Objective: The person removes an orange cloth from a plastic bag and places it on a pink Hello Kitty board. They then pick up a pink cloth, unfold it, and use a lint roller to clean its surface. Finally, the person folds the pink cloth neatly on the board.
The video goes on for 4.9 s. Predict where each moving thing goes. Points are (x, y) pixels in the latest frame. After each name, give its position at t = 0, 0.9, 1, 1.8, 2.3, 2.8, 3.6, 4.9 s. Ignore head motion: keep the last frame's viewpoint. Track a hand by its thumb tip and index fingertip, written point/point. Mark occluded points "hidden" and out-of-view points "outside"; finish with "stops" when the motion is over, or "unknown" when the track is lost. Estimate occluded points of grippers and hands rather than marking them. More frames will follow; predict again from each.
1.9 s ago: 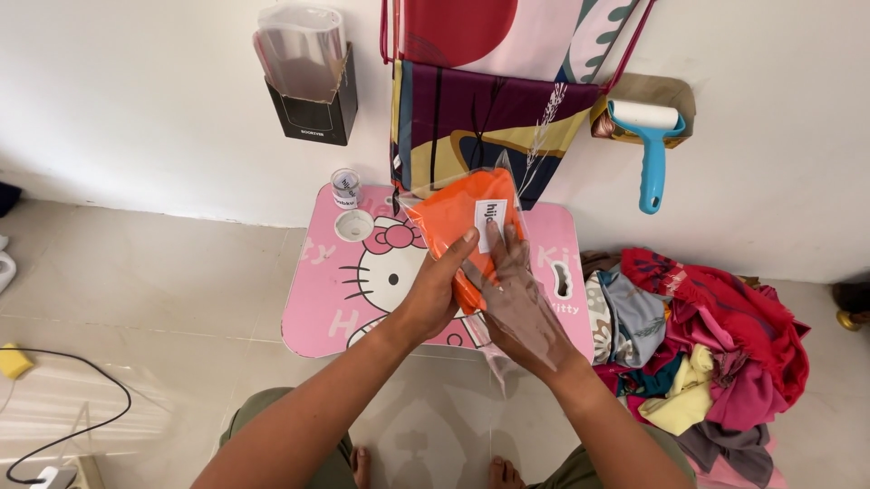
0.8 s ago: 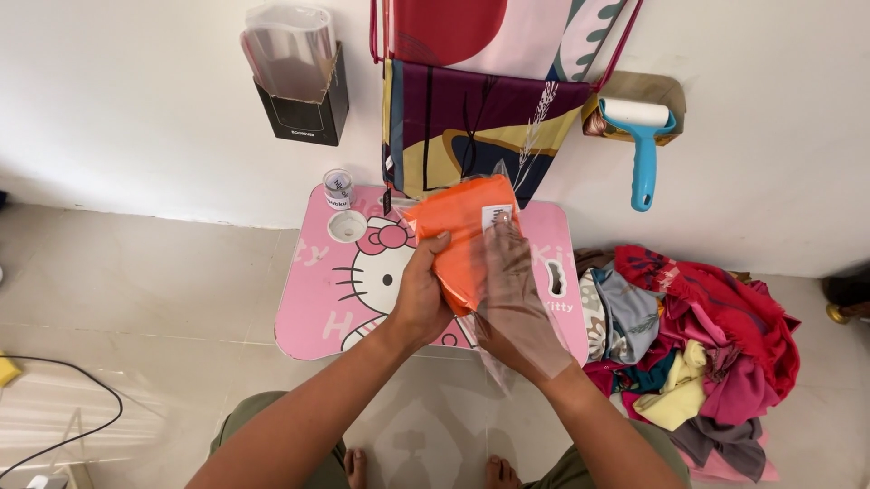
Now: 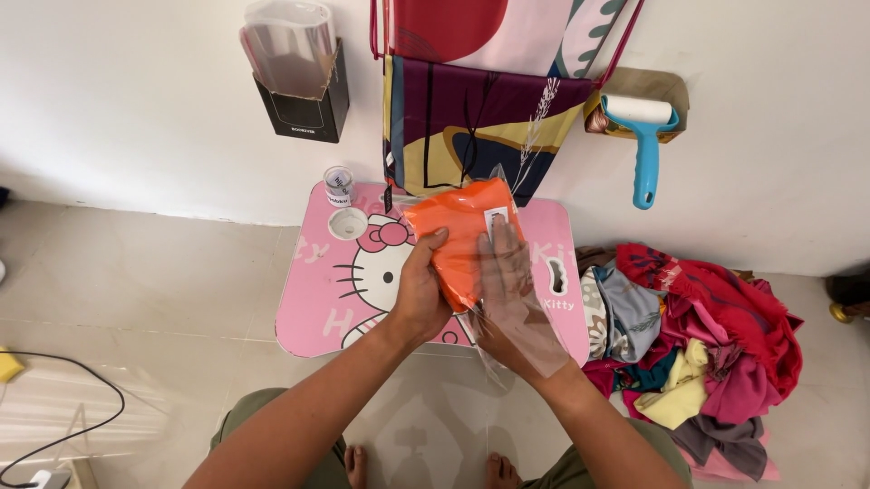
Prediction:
orange cloth in a clear labelled plastic bag: (462, 236) (465, 236) (466, 237) (465, 232) (452, 226) (421, 208) (455, 208) (484, 260)
left hand: (444, 228)/(470, 224) (440, 210)/(474, 216) (440, 217)/(471, 222) (464, 222)/(481, 228) (441, 228)/(455, 212) (429, 243)/(427, 202) (440, 244)/(433, 202) (466, 234)/(458, 222)
right hand: (468, 283)/(459, 240) (459, 306)/(467, 257) (460, 320)/(451, 277) (478, 308)/(482, 238) (488, 301)/(461, 274) (548, 276)/(547, 279) (506, 239)/(496, 217) (547, 228)/(538, 220)

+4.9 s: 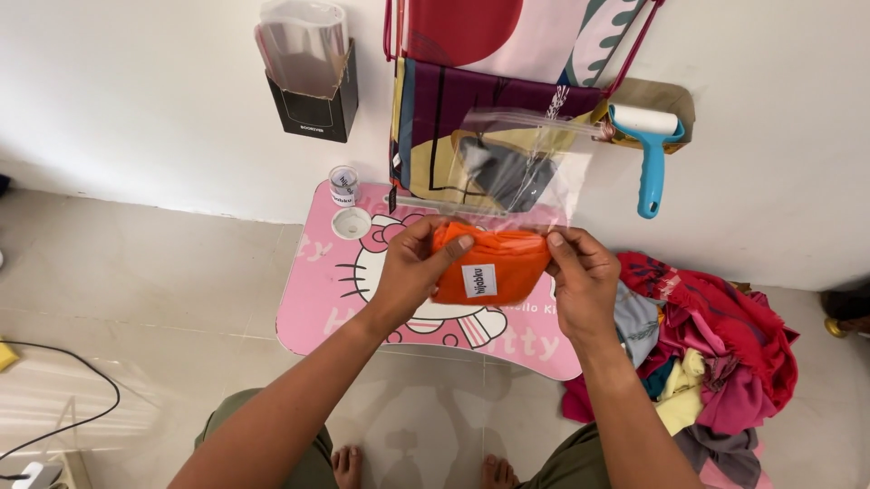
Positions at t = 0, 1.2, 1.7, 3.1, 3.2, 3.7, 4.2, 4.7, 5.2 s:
orange cloth in a clear labelled plastic bag: (489, 265) (475, 270) (467, 274) (458, 286) (457, 286) (460, 288) (459, 286) (459, 290) (457, 301)
left hand: (473, 239)/(465, 226) (452, 227)/(447, 230) (441, 233)/(441, 229) (426, 268)/(416, 264) (427, 268)/(419, 265) (425, 265)/(433, 261) (436, 290)/(428, 277) (436, 264)/(429, 281) (434, 291)/(421, 288)
right hand: (552, 235)/(544, 226) (537, 250)/(545, 248) (520, 252)/(526, 250) (500, 277)/(498, 270) (497, 280)/(495, 271) (487, 297)/(490, 280) (496, 289)/(495, 285) (485, 281)/(501, 259) (476, 304)/(492, 276)

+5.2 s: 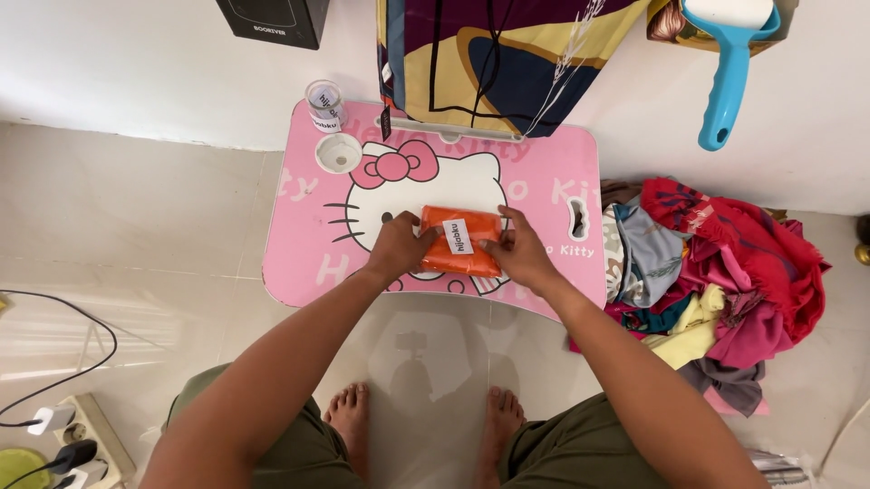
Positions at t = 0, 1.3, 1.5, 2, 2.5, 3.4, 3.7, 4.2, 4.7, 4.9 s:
orange cloth in a clear labelled plastic bag: (459, 240) (456, 230) (455, 230) (454, 230) (454, 229) (462, 240) (476, 229) (473, 219) (470, 238) (469, 248)
left hand: (433, 231)/(419, 226) (461, 236)/(449, 208) (460, 236)/(448, 208) (460, 235)/(449, 208) (459, 236)/(448, 207) (451, 226)/(408, 176) (472, 214)/(462, 200) (464, 210)/(445, 207) (458, 235)/(426, 208) (448, 237)/(420, 206)
right hand: (482, 244)/(500, 211) (452, 246)/(463, 210) (452, 246)/(462, 210) (451, 248)/(463, 211) (451, 249)/(462, 211) (483, 216)/(491, 205) (498, 194)/(503, 192) (497, 196)/(510, 188) (493, 219)/(512, 206) (487, 225)/(513, 207)

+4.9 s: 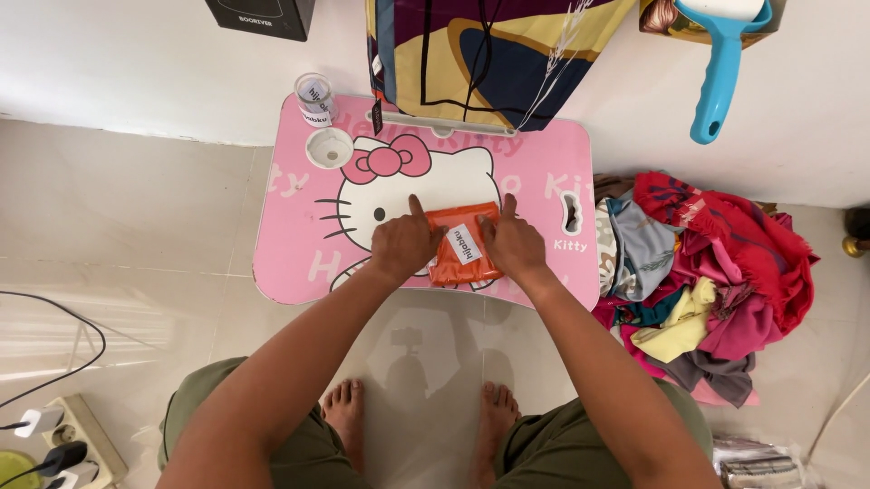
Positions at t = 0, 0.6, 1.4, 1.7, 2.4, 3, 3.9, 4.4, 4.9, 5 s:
orange cloth in a clear labelled plastic bag: (464, 243) (459, 244) (458, 244) (457, 241) (468, 234) (526, 205) outside outside hidden hidden
magenta pink cloth with rhinestones: (605, 314) (605, 314) (605, 314) (605, 314) (605, 314) (605, 314) (605, 314) (605, 314) (588, 325) (590, 334)
left hand: (442, 233)/(414, 201) (475, 265)/(455, 220) (472, 264)/(454, 221) (471, 263)/(454, 218) (474, 256)/(427, 191) (502, 187)/(492, 200) (632, 364)/(617, 313) (529, 365)/(529, 328) (456, 359)/(458, 324) (462, 365)/(466, 327)
right hand: (482, 220)/(508, 202) (462, 240)/(465, 208) (460, 241)/(464, 209) (459, 239)/(465, 206) (480, 227)/(491, 208) (549, 211)/(594, 167) outside (591, 307)/(611, 297) (584, 332)/(594, 311) (589, 332)/(588, 334)

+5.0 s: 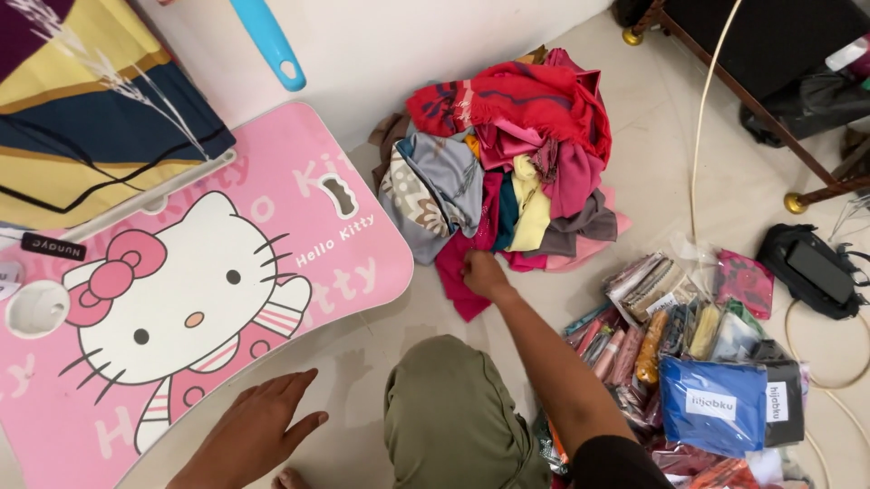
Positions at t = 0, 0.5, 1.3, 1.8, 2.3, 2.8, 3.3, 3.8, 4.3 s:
magenta pink cloth with rhinestones: (462, 276) (440, 136) outside (192, 435) outside (141, 474) outside (239, 386) (188, 458)
left hand: (322, 417)/(314, 372) (354, 380)/(315, 300) (92, 420)/(150, 419) (172, 461)/(124, 433) (193, 430)/(208, 441) outside/(193, 427) outside (123, 432)/(157, 421) (143, 407)/(179, 405)
right hand: (466, 271)/(467, 273) (507, 144)/(502, 171) (238, 367)/(230, 334) (209, 313)/(224, 332) (144, 366)/(178, 383) (259, 323)/(267, 325) (386, 271)/(415, 250) (355, 196)/(360, 197) (196, 414)/(207, 403)

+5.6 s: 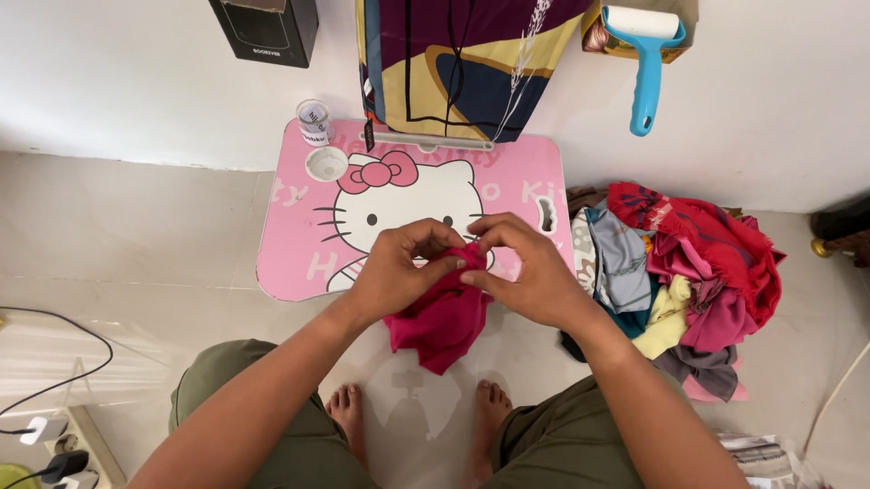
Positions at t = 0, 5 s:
magenta pink cloth with rhinestones: (442, 312) (507, 276)
left hand: (461, 262)/(465, 245) (96, 226)/(109, 218)

